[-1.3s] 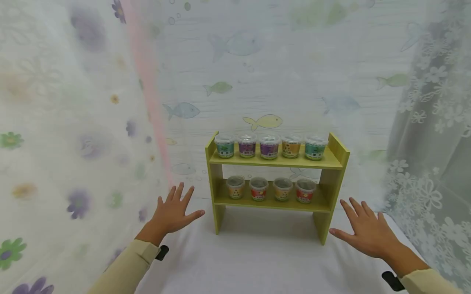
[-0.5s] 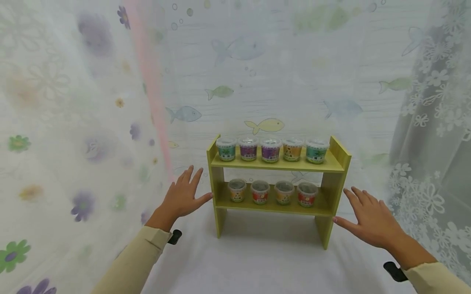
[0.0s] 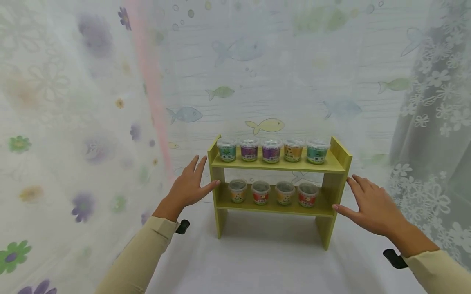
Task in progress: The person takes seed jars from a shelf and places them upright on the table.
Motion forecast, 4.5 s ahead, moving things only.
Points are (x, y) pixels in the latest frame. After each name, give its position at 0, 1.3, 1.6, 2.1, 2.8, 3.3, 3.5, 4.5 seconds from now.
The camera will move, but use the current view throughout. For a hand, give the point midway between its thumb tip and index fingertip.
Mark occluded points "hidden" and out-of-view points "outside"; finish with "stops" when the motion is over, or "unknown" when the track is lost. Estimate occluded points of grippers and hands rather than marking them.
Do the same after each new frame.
left hand: (210, 169) (212, 150) (212, 150) stops
right hand: (338, 193) (334, 158) (326, 152) (318, 145) (310, 142) (313, 143) (313, 144) (314, 147)

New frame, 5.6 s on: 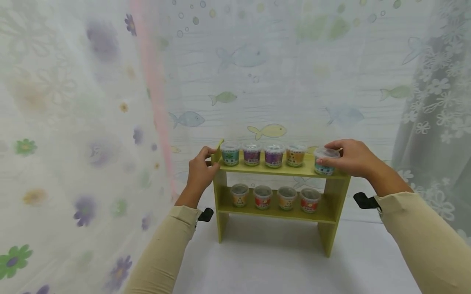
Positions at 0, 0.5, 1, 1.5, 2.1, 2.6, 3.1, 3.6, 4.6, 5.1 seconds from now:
teal-label seed jar: (326, 162) (319, 164) (304, 176) (292, 189) (276, 201) (262, 215) (250, 229) (238, 245) (220, 257) (216, 259)
right hand: (318, 154) (311, 156) (297, 170) (285, 183) (268, 198) (254, 212) (243, 227) (231, 244) (213, 257) (209, 258)

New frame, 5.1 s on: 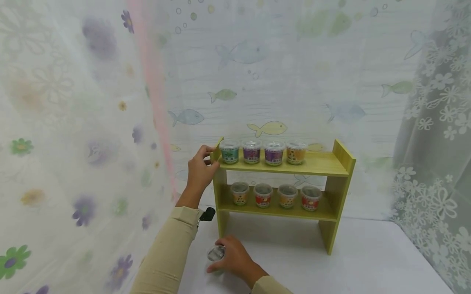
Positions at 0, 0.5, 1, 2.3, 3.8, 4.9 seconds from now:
right hand: (210, 257) (209, 257) (210, 256) (212, 249) (237, 209) (287, 156)

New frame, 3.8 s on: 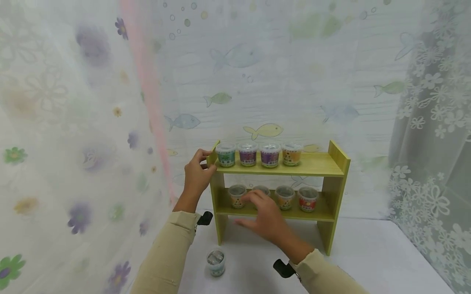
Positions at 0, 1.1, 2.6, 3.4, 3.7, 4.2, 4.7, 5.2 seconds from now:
right hand: (234, 212) (283, 157) (289, 144) (290, 145) stops

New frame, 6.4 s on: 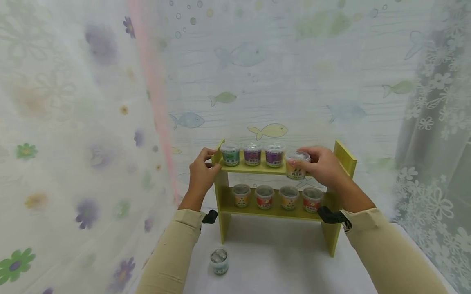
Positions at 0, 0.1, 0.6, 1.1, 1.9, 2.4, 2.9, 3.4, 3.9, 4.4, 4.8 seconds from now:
orange-label seed jar: (297, 165) (295, 167) (284, 186) (264, 211) (254, 231) (250, 242) (247, 251) (243, 259) stops
right hand: (290, 154) (288, 157) (276, 178) (259, 208) (249, 227) (245, 238) (242, 249) (238, 255) (236, 257) stops

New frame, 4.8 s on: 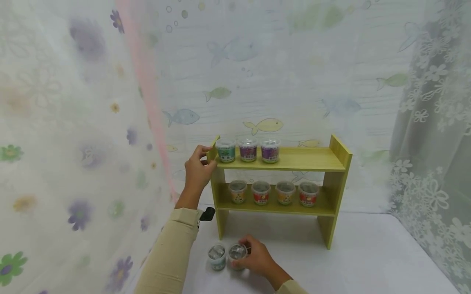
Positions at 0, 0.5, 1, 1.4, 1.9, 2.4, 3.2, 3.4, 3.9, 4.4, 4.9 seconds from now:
right hand: (233, 253) (233, 253) (233, 248) (238, 227) (250, 198) (257, 177) (268, 156) (271, 152) (273, 147) (272, 143) (273, 141)

